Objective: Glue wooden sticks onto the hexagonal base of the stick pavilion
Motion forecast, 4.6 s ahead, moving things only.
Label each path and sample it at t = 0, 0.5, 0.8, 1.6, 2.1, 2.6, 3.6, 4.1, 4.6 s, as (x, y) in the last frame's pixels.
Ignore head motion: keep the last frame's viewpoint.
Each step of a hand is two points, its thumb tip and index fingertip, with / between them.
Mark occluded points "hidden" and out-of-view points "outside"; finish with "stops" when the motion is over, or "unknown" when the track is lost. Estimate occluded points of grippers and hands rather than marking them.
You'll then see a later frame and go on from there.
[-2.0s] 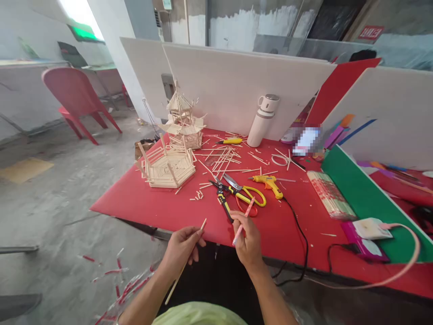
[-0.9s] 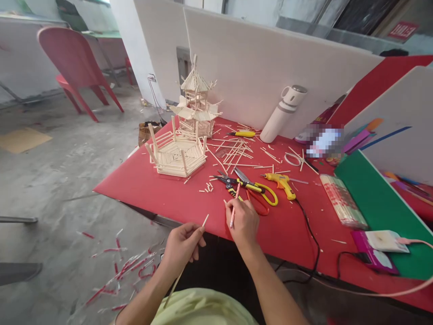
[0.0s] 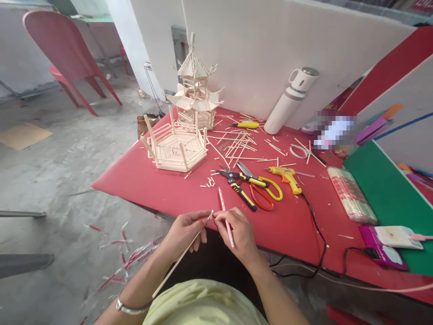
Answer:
long wooden stick: (183, 255) (187, 249) (186, 248) (184, 255) (188, 252) (190, 251) (193, 234) stops
pink pen: (226, 218) (223, 213) (222, 213) (224, 209) (233, 213) (247, 213) (244, 210) stops
right hand: (219, 220)/(216, 223) (213, 216)/(213, 216) (212, 215)/(211, 217) (212, 215)/(214, 212) (231, 211)/(222, 203) (240, 202)/(232, 204) (228, 203)/(226, 210) stops

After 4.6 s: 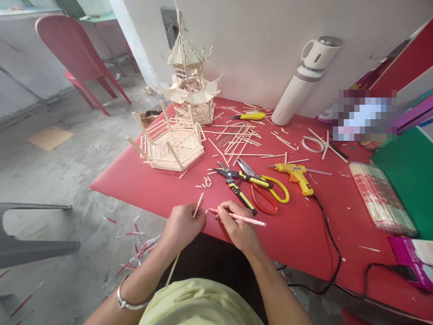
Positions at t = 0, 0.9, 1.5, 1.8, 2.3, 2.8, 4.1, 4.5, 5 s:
long wooden stick: (184, 239) (181, 233) (181, 231) (183, 228) (181, 227) (181, 227) (179, 226) (181, 225) (170, 216)
pink pen: (236, 217) (243, 216) (242, 217) (242, 219) (235, 230) (235, 229) (234, 229) (235, 227) (253, 218)
short wooden stick piece: (206, 212) (206, 211) (207, 210) (207, 211) (206, 212) (206, 212) (204, 211) (204, 210) (195, 203)
left hand: (202, 215)/(199, 223) (206, 213)/(199, 219) (205, 214)/(203, 217) (205, 214)/(204, 217) (205, 215)/(203, 218) (204, 215)/(204, 218) (202, 213)/(199, 217) (202, 214)/(200, 215) (188, 197)/(184, 203)
right hand: (221, 208)/(217, 215) (225, 206)/(224, 215) (225, 208)/(223, 216) (224, 211)/(222, 220) (217, 223)/(215, 229) (217, 222)/(215, 228) (216, 221)/(213, 228) (217, 219)/(214, 227) (231, 211)/(229, 213)

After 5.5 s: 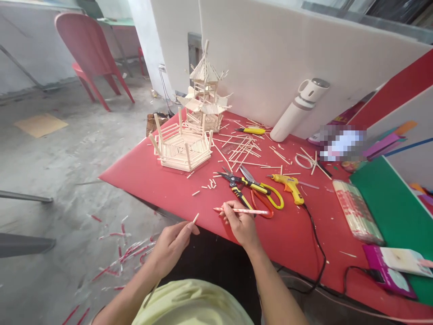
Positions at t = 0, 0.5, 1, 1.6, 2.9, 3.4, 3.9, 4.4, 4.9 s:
long wooden stick: (172, 259) (176, 255) (177, 256) (177, 261) (189, 255) (186, 263) (185, 239) (190, 243) (192, 245)
black and yellow snips: (237, 185) (237, 185) (237, 185) (237, 185) (237, 185) (236, 184) (247, 189) (235, 187) (234, 186)
left hand: (192, 222)/(197, 237) (197, 224)/(199, 237) (200, 225)/(202, 237) (200, 228)/(202, 239) (212, 226)/(210, 235) (209, 232)/(208, 240) (201, 221)/(200, 226) (204, 221)/(202, 224) (204, 221)/(203, 226)
right hand: (226, 205)/(222, 212) (224, 205)/(221, 211) (224, 205)/(221, 211) (225, 205)/(222, 211) (248, 191)/(248, 186) (237, 196)/(245, 181) (257, 189)/(235, 194) (246, 184)/(233, 187) (245, 183)/(236, 187)

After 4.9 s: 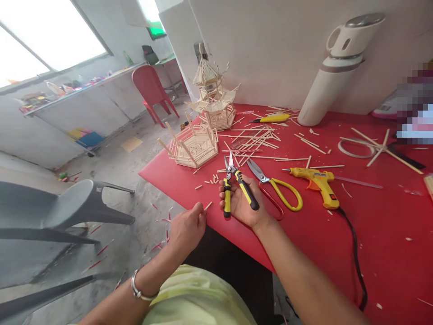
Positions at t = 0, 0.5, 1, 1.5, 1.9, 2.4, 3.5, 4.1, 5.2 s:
long wooden stick: (187, 232) (187, 231) (187, 229) (176, 220) (171, 214) (165, 210) (167, 209) (163, 204) (152, 198)
black and yellow snips: (234, 181) (235, 181) (234, 180) (228, 198) (218, 208) (205, 211) (203, 212) (198, 210) (189, 206)
left hand: (201, 213)/(201, 217) (201, 213)/(201, 218) (201, 213)/(201, 218) (193, 198)/(188, 209) (190, 191)/(192, 199) (179, 197)/(179, 209) (181, 197)/(180, 209) (178, 191)/(182, 198) (165, 186)/(172, 193)
right hand: (241, 177)/(227, 181) (241, 178)/(228, 180) (241, 177)/(228, 180) (227, 213)/(218, 205) (219, 241)/(222, 201) (209, 244)/(212, 201) (208, 239)/(208, 203) (204, 237)/(198, 222) (186, 233)/(188, 215)

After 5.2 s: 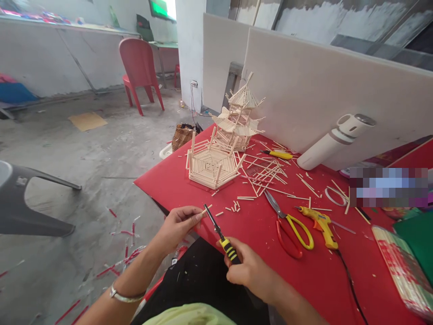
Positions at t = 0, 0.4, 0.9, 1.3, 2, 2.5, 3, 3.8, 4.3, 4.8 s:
long wooden stick: (183, 227) (178, 224) (177, 216) (199, 203) (203, 210) (205, 210) (216, 201) (202, 226) (210, 250) (220, 256)
black and yellow snips: (223, 238) (231, 228) (226, 218) (260, 230) (255, 230) (253, 226) (266, 228) (304, 231) (258, 207) (259, 207)
left hand: (207, 215)/(205, 220) (205, 205)/(203, 211) (201, 201)/(202, 202) (217, 198)/(218, 201) (220, 205)/(225, 203) (220, 205)/(229, 200) (235, 199)/(233, 204) (219, 222)/(217, 215) (226, 239)/(226, 243) (232, 240)/(233, 246)
right hand: (231, 277)/(219, 249) (238, 249)/(233, 229) (234, 237)/(235, 212) (269, 255)/(269, 227) (271, 249)/(262, 219) (269, 244)/(264, 214) (280, 250)/(278, 219) (300, 253)/(277, 236) (260, 228)/(273, 201) (260, 227)/(274, 201)

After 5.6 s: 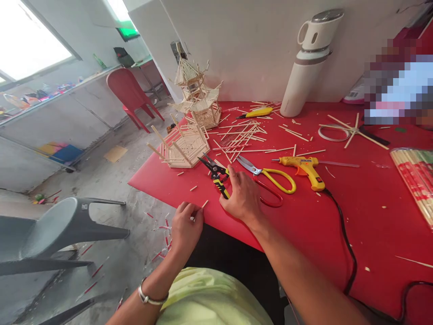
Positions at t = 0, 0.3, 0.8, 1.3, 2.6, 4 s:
long wooden stick: (188, 225) (188, 225) (189, 225) (189, 225) (174, 214) (162, 202)
black and yellow snips: (217, 174) (218, 174) (218, 174) (217, 175) (227, 190) (193, 201)
left hand: (199, 209)/(202, 216) (199, 210)/(201, 216) (199, 210)/(201, 216) (200, 210)/(201, 217) (188, 195)/(187, 200) (173, 192)/(178, 196)
right hand: (225, 193)/(230, 166) (225, 193)/(230, 166) (225, 194)/(230, 166) (225, 194)/(229, 166) (223, 208)/(223, 182) (199, 225)/(193, 198)

